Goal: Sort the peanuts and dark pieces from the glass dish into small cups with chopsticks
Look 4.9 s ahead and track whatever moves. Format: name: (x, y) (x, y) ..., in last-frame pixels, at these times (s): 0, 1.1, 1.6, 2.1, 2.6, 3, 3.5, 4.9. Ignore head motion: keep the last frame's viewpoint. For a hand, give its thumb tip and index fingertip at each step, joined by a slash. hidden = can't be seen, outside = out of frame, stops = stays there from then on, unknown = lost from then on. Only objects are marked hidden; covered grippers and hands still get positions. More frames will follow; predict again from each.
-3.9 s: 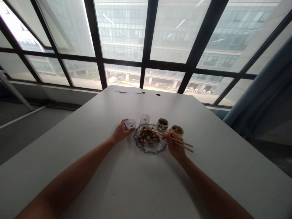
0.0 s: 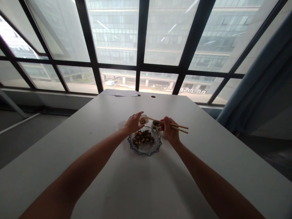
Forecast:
pair of wooden chopsticks: (167, 124) (174, 133) (172, 139) (171, 139) (173, 141) (176, 137) (190, 133) (173, 138)
small dark piece: hidden hidden hidden hidden hidden (149, 127) (163, 119) hidden
left hand: (144, 125)/(144, 113) (128, 130)/(119, 120) (127, 131)/(121, 123) (127, 132)/(122, 123) (127, 132)/(122, 123) (128, 130)/(120, 120) (163, 130)/(157, 120) (145, 120)/(143, 115)
right hand: (166, 116)/(161, 123) (174, 124)/(167, 131) (174, 131)/(167, 136) (175, 130)/(168, 137) (176, 133)/(168, 138) (182, 129)/(174, 134) (192, 125)/(183, 129) (164, 132)/(165, 142)

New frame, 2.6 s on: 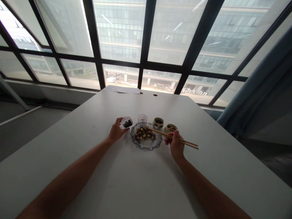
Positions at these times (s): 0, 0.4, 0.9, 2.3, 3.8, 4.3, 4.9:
pair of wooden chopsticks: (174, 138) (176, 135) (191, 131) (174, 135) (174, 135) (175, 132) (181, 134)
small dark piece: hidden (151, 124) (165, 117) hidden hidden hidden hidden
left hand: (129, 128)/(124, 119) (130, 126)/(123, 116) (164, 128)/(158, 118) (148, 117)/(145, 112) (131, 126)/(125, 117) stops
right hand: (177, 130)/(169, 135) (184, 127)/(175, 132) (193, 123)/(185, 128) (166, 129)/(167, 138) (169, 127)/(166, 135) (180, 124)/(174, 131) (185, 124)/(176, 131)

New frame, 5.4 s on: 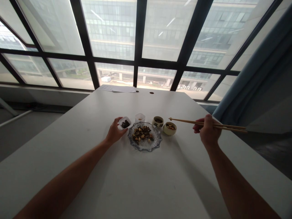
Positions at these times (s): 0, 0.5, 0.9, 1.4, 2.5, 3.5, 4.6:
pair of wooden chopsticks: (208, 125) (166, 121) (165, 116) (167, 127) (174, 133) (161, 138) (162, 135)
peanut: (171, 119) (143, 114) (138, 118) hidden hidden hidden hidden
right hand: (208, 112)/(197, 122) (164, 115)/(159, 121) (164, 107)/(160, 116) (162, 119)/(162, 129) (172, 125)/(166, 130) (154, 131)/(154, 139) (160, 127)/(158, 135)

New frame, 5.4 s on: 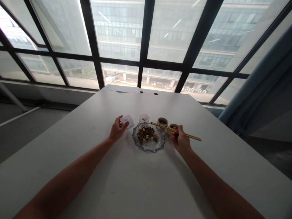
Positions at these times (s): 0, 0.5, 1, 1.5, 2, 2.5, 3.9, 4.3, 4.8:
pair of wooden chopsticks: (176, 131) (176, 136) (152, 127) (164, 134) (169, 136) (170, 140) (175, 130) (179, 134) (150, 126)
small dark piece: (151, 123) (148, 121) (132, 120) hidden hidden hidden hidden hidden hidden
small dark piece: hidden hidden hidden hidden hidden hidden (151, 123) (149, 123) (132, 121)
left hand: (129, 122)/(123, 116) (131, 127)/(126, 117) (132, 128)/(128, 119) stops
right hand: (180, 122)/(176, 129) (171, 130)/(169, 134) (143, 123)/(145, 129) (159, 126)/(159, 136) (164, 128)/(163, 136) (159, 135)/(163, 143) (181, 122)/(175, 129) (176, 127)/(170, 132) (142, 124)/(144, 127)

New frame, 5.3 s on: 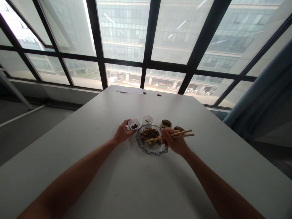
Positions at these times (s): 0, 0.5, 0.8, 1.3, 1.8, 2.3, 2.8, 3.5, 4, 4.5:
pair of wooden chopsticks: (169, 137) (172, 139) (171, 139) (175, 139) (183, 136) (200, 128) (222, 127) (217, 128) (204, 130) (185, 135)
left hand: (136, 130)/(132, 120) (136, 130)/(132, 120) (136, 130)/(132, 121) (135, 130)/(131, 120) (134, 129)/(131, 119) (139, 120)/(133, 110) (180, 141)/(179, 125) (181, 141)/(180, 128) (150, 121)/(152, 115) (136, 124)/(130, 116)
right hand: (162, 130)/(162, 139) (165, 133)/(166, 140) (164, 135)/(164, 140) (172, 131)/(168, 138) (182, 127)/(175, 134) (202, 117)/(192, 127) (215, 116)/(210, 128) (208, 118)/(207, 130) (198, 119)/(190, 131) (177, 127)/(176, 136)

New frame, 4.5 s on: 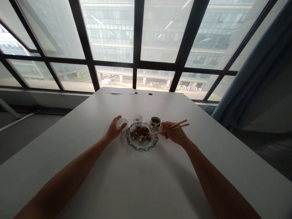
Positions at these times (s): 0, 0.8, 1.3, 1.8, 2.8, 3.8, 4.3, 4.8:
pair of wooden chopsticks: (169, 129) (190, 123) (191, 122) (187, 122) (168, 131) (160, 132) (162, 135) (161, 136)
right hand: (161, 122)/(162, 131) (184, 115)/(181, 123) (185, 113)/(182, 122) (186, 110)/(180, 121) (161, 122)/(162, 133) (157, 126)/(155, 132) (157, 129)/(156, 136) (156, 131)/(155, 137)

